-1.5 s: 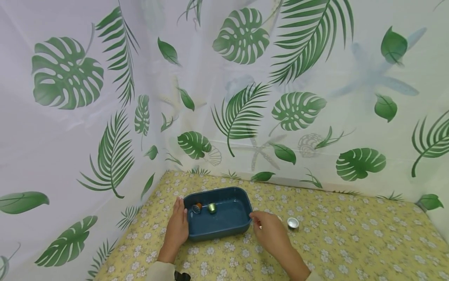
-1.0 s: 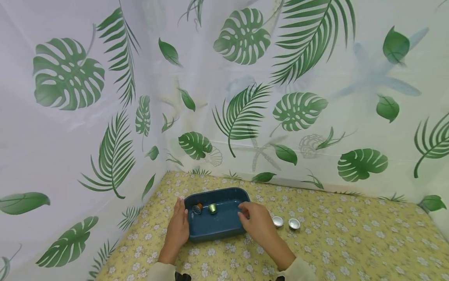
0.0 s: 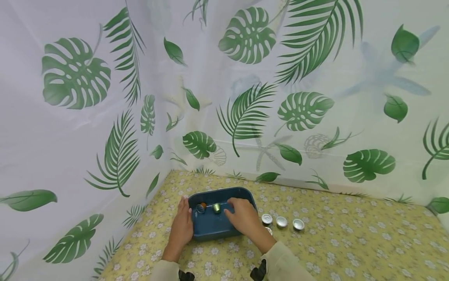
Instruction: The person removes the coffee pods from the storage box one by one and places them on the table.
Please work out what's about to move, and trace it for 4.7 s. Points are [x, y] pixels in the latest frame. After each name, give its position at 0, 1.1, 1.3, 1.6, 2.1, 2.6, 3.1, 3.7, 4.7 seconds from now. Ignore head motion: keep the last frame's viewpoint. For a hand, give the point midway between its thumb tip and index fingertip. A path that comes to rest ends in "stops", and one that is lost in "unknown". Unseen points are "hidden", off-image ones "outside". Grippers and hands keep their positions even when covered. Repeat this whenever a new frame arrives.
right hand: [231, 201] [226, 201] [226, 201] [225, 201] [222, 204] [221, 207] [223, 206] [224, 205] [225, 204]

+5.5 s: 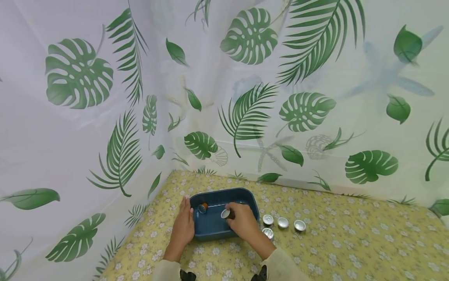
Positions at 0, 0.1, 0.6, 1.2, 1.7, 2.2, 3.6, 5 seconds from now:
green coffee pod with silver lid: [227, 214] [228, 213] [234, 212] [238, 214] [244, 216] [251, 221] [278, 233] [286, 238]
right hand: [231, 208] [233, 207] [239, 207] [244, 209] [250, 210] [255, 214] [279, 226] [286, 231]

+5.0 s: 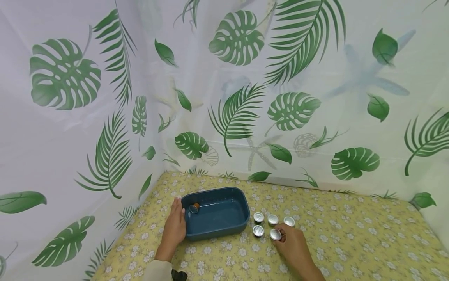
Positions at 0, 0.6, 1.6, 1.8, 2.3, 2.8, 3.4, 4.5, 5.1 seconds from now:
right hand: [277, 227] [276, 227] [279, 229] [281, 230] [285, 229] [281, 224] [256, 210] [237, 202] [229, 204]

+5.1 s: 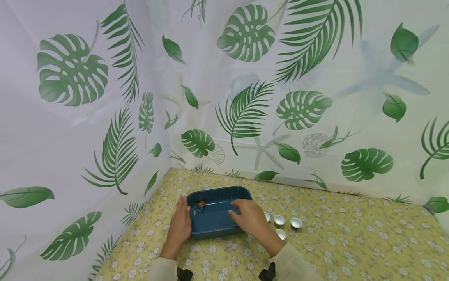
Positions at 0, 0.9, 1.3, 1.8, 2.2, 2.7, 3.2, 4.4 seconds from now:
right hand: [235, 204] [221, 205] [219, 207] [216, 207] [212, 206] stops

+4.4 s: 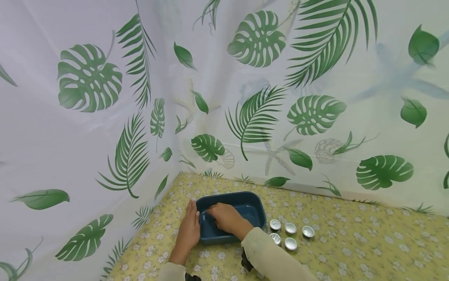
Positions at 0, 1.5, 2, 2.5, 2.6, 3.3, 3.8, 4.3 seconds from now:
copper coffee pod with silver lid: [207, 215] [213, 217] [218, 218] [227, 219] [229, 221] [245, 232] [256, 236] [265, 239]
right hand: [218, 210] [221, 212] [224, 211] [234, 213] [236, 214] [250, 225] [260, 228] [268, 231]

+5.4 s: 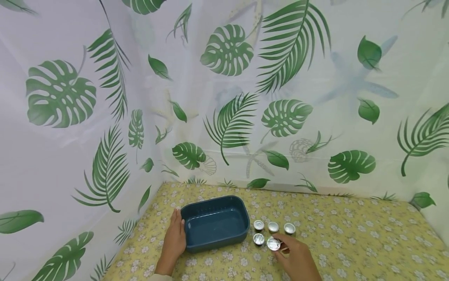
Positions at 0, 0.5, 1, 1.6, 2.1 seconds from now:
copper coffee pod with silver lid: [274, 244] [283, 244] [290, 245] stops
right hand: [275, 236] [283, 236] [289, 238] stops

